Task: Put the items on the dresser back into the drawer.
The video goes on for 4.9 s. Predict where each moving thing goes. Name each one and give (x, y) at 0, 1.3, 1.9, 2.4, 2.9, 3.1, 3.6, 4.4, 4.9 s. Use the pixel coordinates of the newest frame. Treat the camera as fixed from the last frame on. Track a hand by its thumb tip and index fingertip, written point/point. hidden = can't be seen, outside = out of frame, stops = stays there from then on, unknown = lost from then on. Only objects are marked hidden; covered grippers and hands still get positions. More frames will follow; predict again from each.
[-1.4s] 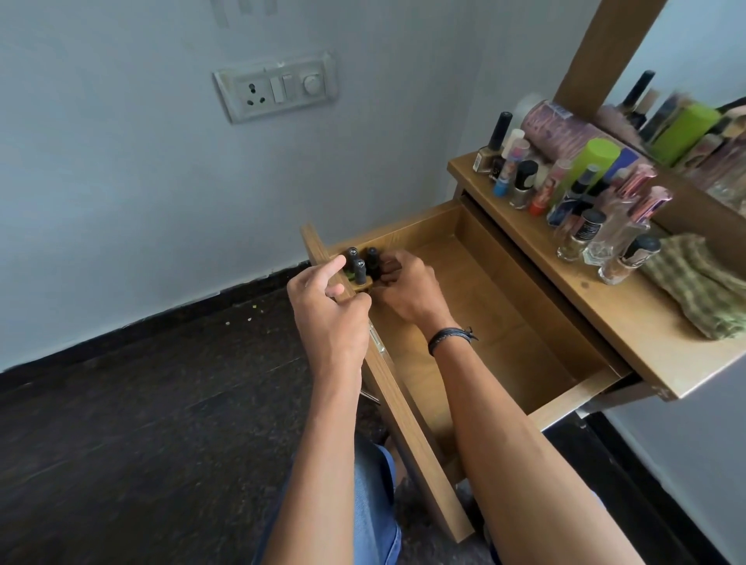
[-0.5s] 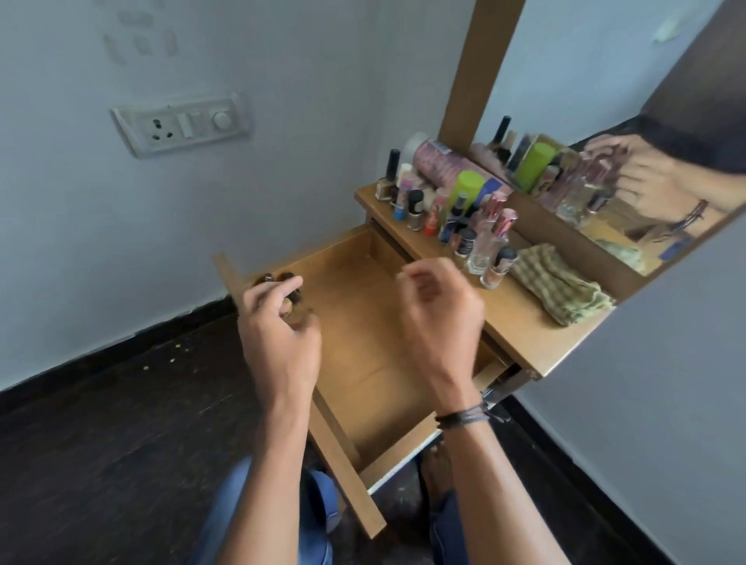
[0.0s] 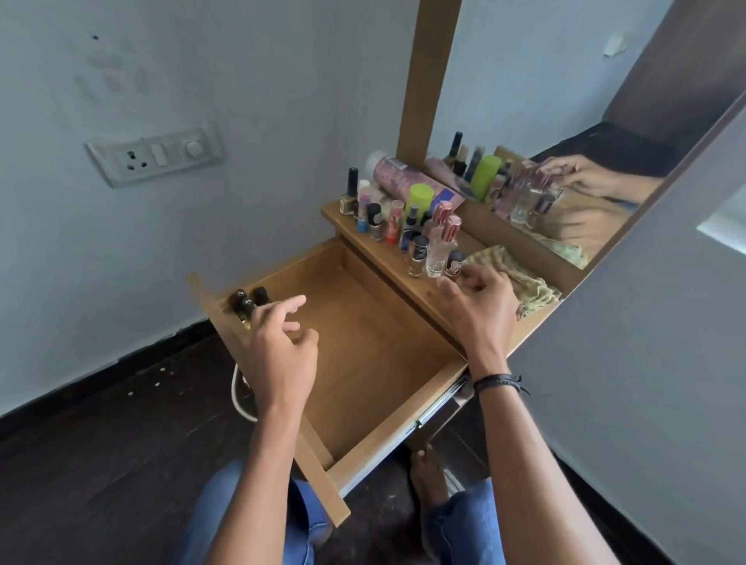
pinkish nail polish with wide black cap: (453, 267) (477, 288) (346, 305) (350, 279) (349, 278) (352, 272) (348, 269) stops
brownish nail polish with wide black cap: (417, 256) (423, 252) (322, 270) (330, 269) (337, 273) (340, 265) (337, 262) stops
left hand: (304, 332)/(306, 297) (434, 266)/(418, 248) (337, 280)/(321, 265) (330, 278)/(325, 263) (327, 286)/(333, 275) (328, 284)/(330, 270) (326, 287)/(333, 270) (323, 271)/(333, 263) (310, 240)/(318, 236)
right hand: (440, 274)/(462, 265) (467, 299)/(480, 287) (351, 312)/(349, 304) (348, 288)/(354, 288) (355, 290)/(353, 295) (356, 291)/(349, 295) (354, 296)/(349, 292) (352, 289)/(348, 293) (382, 219)/(375, 194)

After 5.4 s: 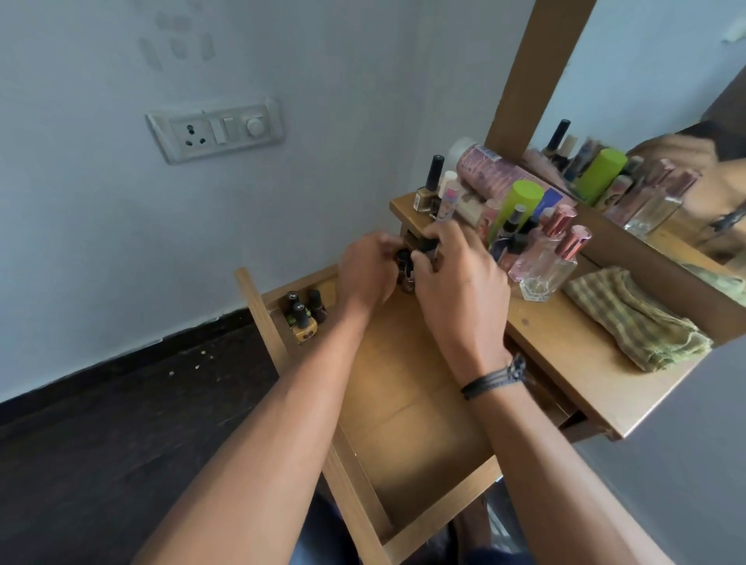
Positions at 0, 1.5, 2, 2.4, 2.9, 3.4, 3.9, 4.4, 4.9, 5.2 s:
silvery nail polish with wide black cap: (428, 248) (418, 307) (419, 290) (399, 274) (399, 274) (402, 279) (406, 279) stops
left hand: (385, 258)/(405, 246) (369, 291)/(367, 289) (379, 286)/(371, 273) (374, 274)/(372, 265) (382, 276)/(377, 253) (379, 283)/(366, 277) (379, 289)/(366, 280) (384, 282)/(375, 278) (380, 285)/(372, 280) (379, 282)/(366, 277)
right hand: (423, 252)/(435, 231) (415, 310)/(422, 296) (415, 296)/(421, 278) (398, 277)/(396, 263) (410, 286)/(405, 264) (409, 283)/(405, 283) (412, 286)/(410, 285) (411, 291)/(406, 288) (413, 293)/(406, 296) (413, 296)/(405, 299)

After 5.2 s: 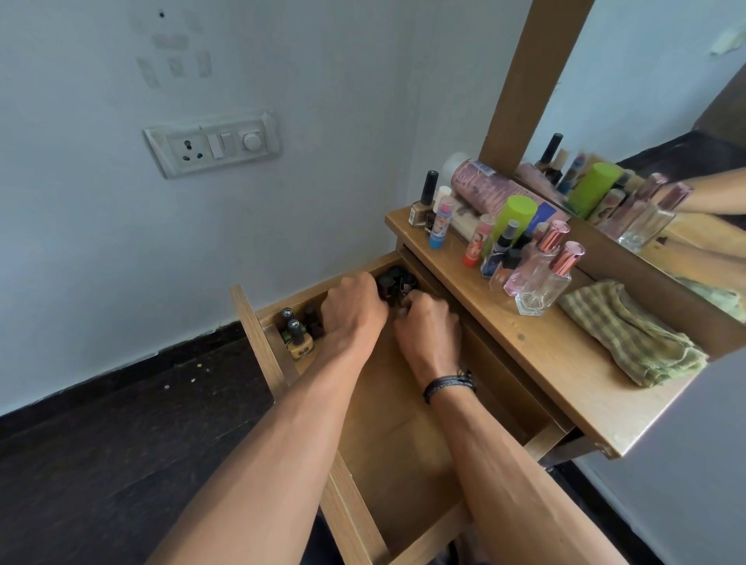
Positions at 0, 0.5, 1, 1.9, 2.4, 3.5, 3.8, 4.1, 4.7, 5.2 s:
clear perfume bottle with pink cap: (547, 282) (547, 282) (547, 273) (549, 273) (575, 307) (407, 473) (417, 480) (433, 485) (430, 495) (385, 517)
pink perfume bottle with pink cap: (535, 260) (535, 260) (535, 260) (534, 253) (563, 280) (386, 446) (392, 465) (399, 505) (404, 525) (403, 532)
left hand: (375, 296)/(363, 290) (412, 263)/(412, 273) (502, 288)/(503, 271) (490, 301)/(500, 270) (397, 447)/(405, 401) (381, 453)/(388, 434) (382, 467)/(382, 449) (391, 500)/(398, 484) (360, 505)/(390, 487) (334, 465)/(375, 450)
right hand: (409, 310)/(402, 313) (517, 316)/(511, 306) (522, 283)/(576, 255) (522, 278)/(543, 284) (537, 306)/(552, 310) (397, 470)/(412, 451) (406, 469)/(417, 459) (425, 473)/(438, 467) (447, 477)/(424, 461) (410, 484)/(383, 476)

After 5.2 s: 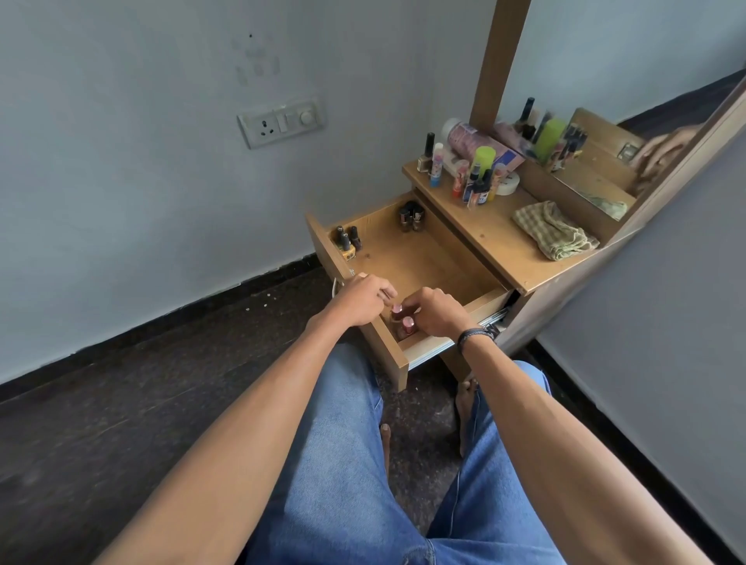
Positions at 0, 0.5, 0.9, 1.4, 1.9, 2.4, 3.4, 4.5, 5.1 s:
small peach nail polish bottle: (473, 199) (473, 199) (475, 195) (476, 191) (478, 186) (441, 254) (419, 322) stops
slim blue spray bottle: (470, 185) (470, 185) (470, 185) (470, 185) (470, 185) (470, 185) (470, 185) (469, 188) (427, 267)
left hand: (371, 299)/(393, 297) (381, 305)/(394, 310) (396, 283)/(413, 287) (387, 282)/(398, 275) (388, 285)/(397, 276) (390, 285)/(396, 273) (386, 283)/(395, 276) (389, 286)/(398, 278) (389, 279)/(394, 271)
right hand: (413, 317)/(398, 315) (425, 308)/(402, 304) (479, 200)/(491, 192) (467, 181)/(491, 174) (474, 190)/(484, 184) (442, 242)/(445, 234) (432, 317)/(415, 322) (474, 168)/(477, 163) (432, 245)/(431, 243)

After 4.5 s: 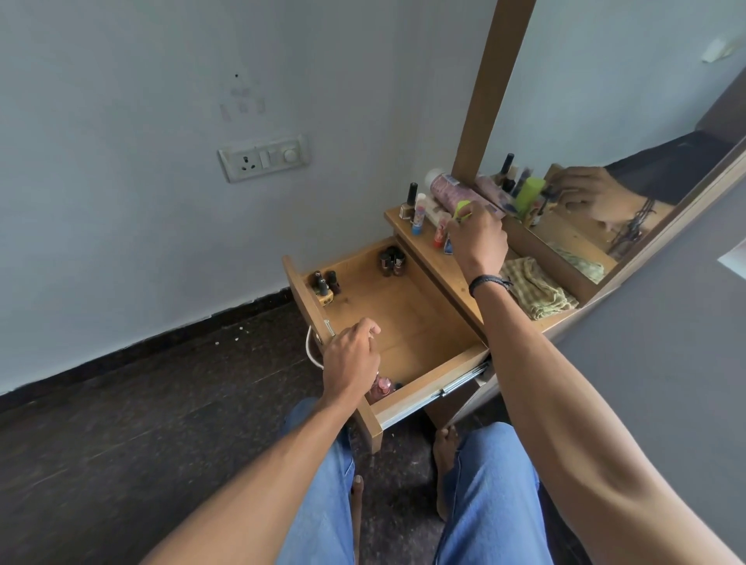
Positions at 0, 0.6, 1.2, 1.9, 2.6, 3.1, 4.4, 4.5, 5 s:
slim blue spray bottle: (450, 241) (406, 322) (385, 364) (388, 374) stops
left hand: (366, 340)/(375, 330) (366, 333)/(372, 324) (370, 340)/(381, 347) (367, 341)/(381, 347) (367, 341)/(379, 347) (372, 345)/(382, 356) (370, 343)/(379, 349) (370, 342)/(380, 350) (366, 332)/(377, 334)
right hand: (455, 223)/(459, 218) (411, 300)/(411, 299) (386, 362)/(385, 365) (410, 368)/(389, 374) (419, 364)/(397, 363) (412, 373)/(391, 376) (431, 342)/(412, 337) (450, 301)/(438, 293) (455, 243)/(489, 229)

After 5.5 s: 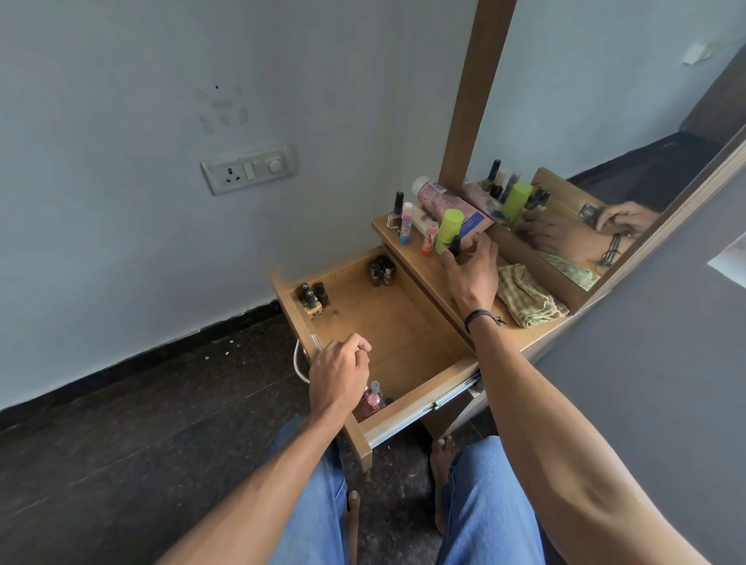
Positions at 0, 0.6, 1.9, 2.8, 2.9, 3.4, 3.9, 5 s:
black bottle with white label: (453, 248) (453, 261) (367, 362) (360, 346) (352, 330) (334, 304) (342, 311) (403, 303)
orange lip balm tube with pink cap: (472, 245) (466, 262) (377, 358) (384, 349) (385, 349) (339, 360) stops
left hand: (356, 349)/(366, 350) (349, 347)/(363, 344) (329, 343)/(345, 330) (363, 342)/(360, 336) (350, 326)/(349, 317) (330, 314)/(331, 298) (339, 310)/(337, 300) (355, 314)/(349, 299)
right hand: (446, 253)/(469, 243) (446, 265)/(457, 265) (374, 372)/(365, 356) (389, 357)/(381, 349) (384, 360)/(376, 355) (346, 368)/(342, 365) (363, 360)/(352, 353) (397, 307)/(400, 311)

